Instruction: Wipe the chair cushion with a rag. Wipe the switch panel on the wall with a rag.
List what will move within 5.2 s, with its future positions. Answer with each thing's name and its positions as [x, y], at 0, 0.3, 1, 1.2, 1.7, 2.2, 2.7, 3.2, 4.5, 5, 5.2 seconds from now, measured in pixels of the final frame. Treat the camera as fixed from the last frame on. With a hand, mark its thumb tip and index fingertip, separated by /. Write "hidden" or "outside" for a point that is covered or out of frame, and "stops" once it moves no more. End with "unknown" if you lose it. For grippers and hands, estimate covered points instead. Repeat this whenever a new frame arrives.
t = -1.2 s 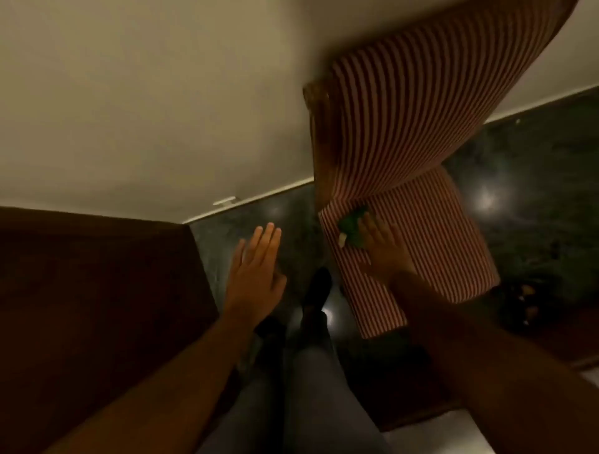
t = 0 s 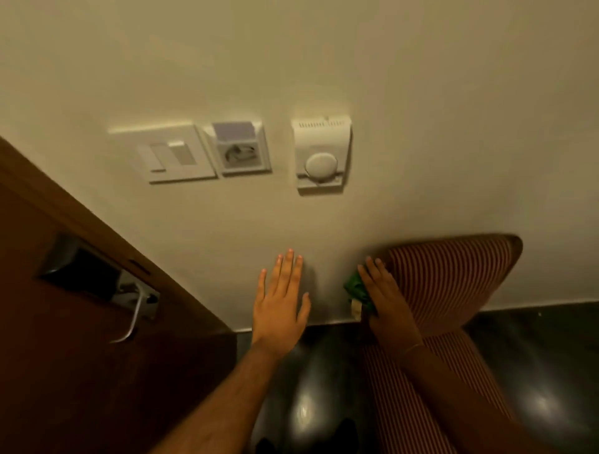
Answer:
green rag with a white tag: [361, 289] [332, 230] [243, 177] [247, 193] [239, 176] [237, 182] [214, 184] [207, 179] [203, 194] [205, 185] [245, 183]
left hand: [305, 293]/[294, 255] [247, 220]/[213, 172] outside outside outside outside outside outside outside outside outside
right hand: [373, 310]/[363, 268] [338, 251]/[331, 199] [246, 187]/[241, 152] [244, 195]/[244, 170] [242, 179]/[238, 146] [236, 186]/[238, 158] [212, 190]/[212, 155] [207, 187]/[203, 148] [197, 206]/[203, 165] [208, 195]/[207, 154] [245, 192]/[253, 154]

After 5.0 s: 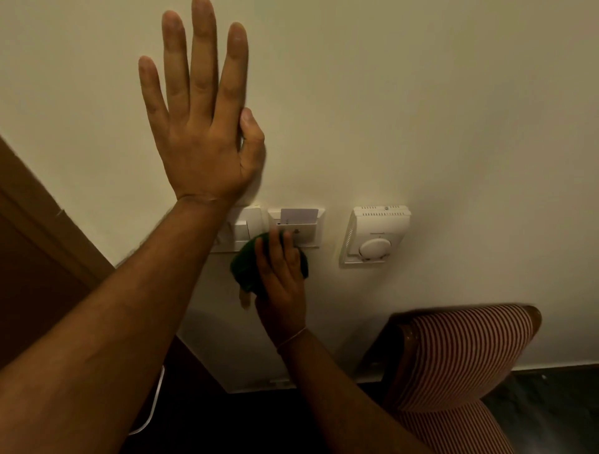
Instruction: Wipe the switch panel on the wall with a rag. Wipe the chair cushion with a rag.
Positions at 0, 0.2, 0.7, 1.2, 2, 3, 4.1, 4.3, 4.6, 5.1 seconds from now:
green rag with a white tag: [261, 264] [298, 262] [260, 257] [304, 251] [265, 270] outside [387, 413] [404, 433] [409, 443] [414, 444]
left hand: [232, 100]/[206, 32] [238, 99]/[211, 32] [236, 100]/[210, 31] [239, 101]/[212, 35] [239, 107]/[216, 34] [199, 12]/outside [342, 406]/[336, 363] [364, 428]/[357, 387] [378, 450]/[370, 409] [385, 450]/[379, 412]
right hand: [258, 271]/[271, 236] [293, 268]/[314, 238] [248, 271]/[265, 231] [298, 252]/[316, 227] [247, 292]/[260, 245] [353, 0]/outside [395, 438]/[384, 391] [413, 453]/[404, 414] outside/[408, 425] outside/[413, 422]

